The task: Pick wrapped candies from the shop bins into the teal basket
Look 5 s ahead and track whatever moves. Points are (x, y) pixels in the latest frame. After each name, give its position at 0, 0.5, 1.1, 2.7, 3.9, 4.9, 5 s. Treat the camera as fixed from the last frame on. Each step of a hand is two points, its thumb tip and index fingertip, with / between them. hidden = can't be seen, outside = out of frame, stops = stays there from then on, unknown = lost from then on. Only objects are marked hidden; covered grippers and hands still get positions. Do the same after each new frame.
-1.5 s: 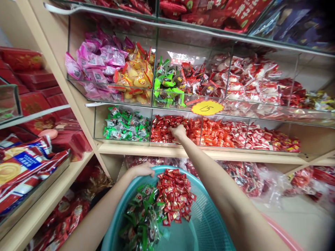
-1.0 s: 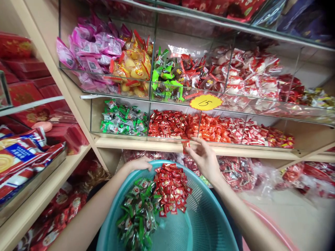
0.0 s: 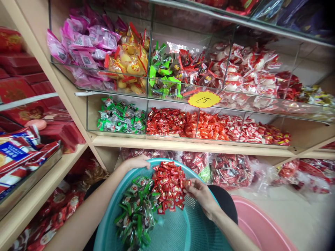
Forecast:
teal plastic basket: (164, 213) (164, 212) (164, 211) (165, 211) (164, 212) (165, 204) (166, 203)
red wrapped candy: hidden hidden hidden (167, 128) (174, 173) hidden hidden
right hand: (186, 185)/(188, 183) (181, 184)/(184, 182) (181, 183)/(182, 179) (162, 126)/(167, 126) (175, 174)/(177, 174) (176, 140)/(175, 139) (173, 130)/(171, 129)

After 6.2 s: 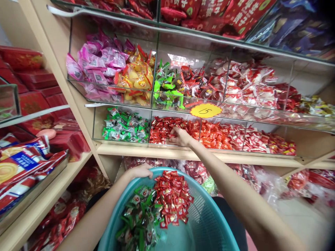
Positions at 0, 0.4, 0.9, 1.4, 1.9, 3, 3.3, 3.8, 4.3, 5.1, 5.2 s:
teal plastic basket: (170, 219) (169, 222) (168, 222) (168, 219) (167, 215) (170, 222) (170, 224) (168, 226) (168, 225) (168, 222) (168, 222)
red wrapped candy: (173, 132) (185, 168) (178, 173) hidden hidden hidden hidden hidden hidden hidden hidden
red wrapped candy: hidden hidden hidden hidden hidden (178, 131) (170, 170) (165, 186) stops
right hand: (171, 140)/(171, 135) (185, 170)/(186, 165) (176, 175)/(177, 173) (175, 172)/(176, 172) (177, 139)/(173, 138) (174, 134)/(178, 131) (172, 174)/(171, 167) (169, 194)/(166, 190) (165, 193)/(165, 190) (165, 190)/(167, 192) (165, 189)/(167, 192)

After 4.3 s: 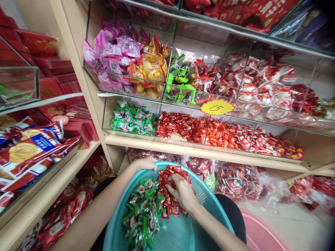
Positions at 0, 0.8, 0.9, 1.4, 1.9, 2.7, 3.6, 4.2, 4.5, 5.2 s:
teal plastic basket: (170, 215) (171, 212) (171, 212) (170, 211) (170, 204) (171, 210) (170, 215) stops
right hand: (169, 185)/(168, 182) (168, 182)/(170, 184) (169, 182)/(170, 184) (173, 168)/(174, 169) (181, 131)/(186, 129) (183, 132)/(188, 128) (185, 193)/(183, 191) (183, 193)/(182, 191) (180, 191)/(181, 189) (179, 186)/(179, 186)

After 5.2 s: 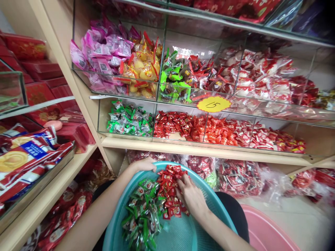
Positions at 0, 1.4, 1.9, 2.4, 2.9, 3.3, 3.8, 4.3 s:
teal plastic basket: (171, 215) (171, 208) (172, 214) (171, 214) (172, 214) (172, 214) (171, 209) (168, 206)
red wrapped candy: hidden hidden (189, 175) (183, 182) (180, 179) hidden hidden hidden
right hand: (178, 186)/(179, 186) (169, 123)/(175, 125) (189, 177)/(191, 176) (188, 187)/(186, 183) (185, 184)/(183, 181) (182, 184)/(181, 181) (177, 165)/(181, 164) (164, 133)/(168, 131)

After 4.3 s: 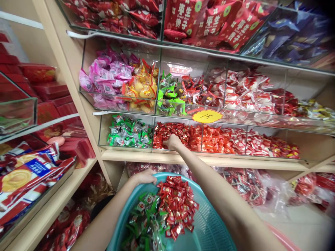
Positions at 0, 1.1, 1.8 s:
teal plastic basket: (171, 222) (175, 236) (175, 238)
red wrapped candy: hidden (201, 201) (196, 206)
right hand: (163, 144)/(167, 142) (202, 200)/(204, 204) (198, 205)/(200, 211)

